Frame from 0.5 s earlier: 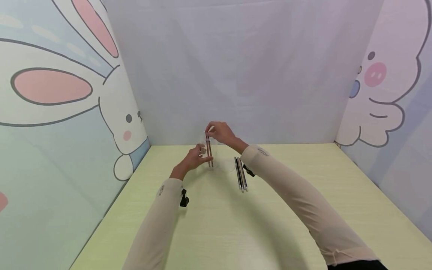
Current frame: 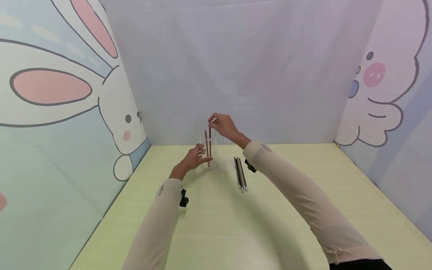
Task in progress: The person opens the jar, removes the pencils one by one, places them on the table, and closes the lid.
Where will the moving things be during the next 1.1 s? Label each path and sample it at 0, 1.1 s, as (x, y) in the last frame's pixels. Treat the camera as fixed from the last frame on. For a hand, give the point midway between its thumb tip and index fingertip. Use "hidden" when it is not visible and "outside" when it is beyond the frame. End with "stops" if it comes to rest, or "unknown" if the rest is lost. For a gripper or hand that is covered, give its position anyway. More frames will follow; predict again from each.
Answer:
red pencil: (210, 142) (214, 124)
right hand: (208, 123) (214, 102)

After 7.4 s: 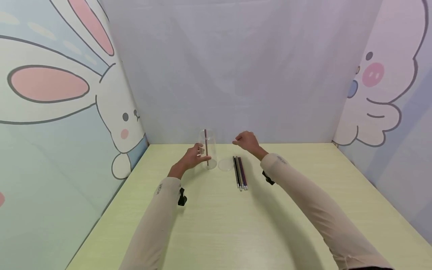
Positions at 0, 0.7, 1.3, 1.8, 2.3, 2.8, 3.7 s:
red pencil: (207, 147) (207, 147) (207, 147) (207, 147) (206, 148) (207, 147) (209, 132)
right hand: (235, 141) (217, 128) (208, 126) (203, 131) (204, 133) (204, 129) (208, 108)

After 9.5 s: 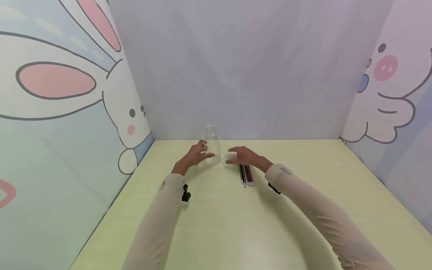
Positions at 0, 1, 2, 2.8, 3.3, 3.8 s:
clear round plastic lid: (230, 159) (230, 146) (212, 127) stops
right hand: (228, 157) (229, 146) (209, 127) (208, 129) (208, 129) (215, 130)

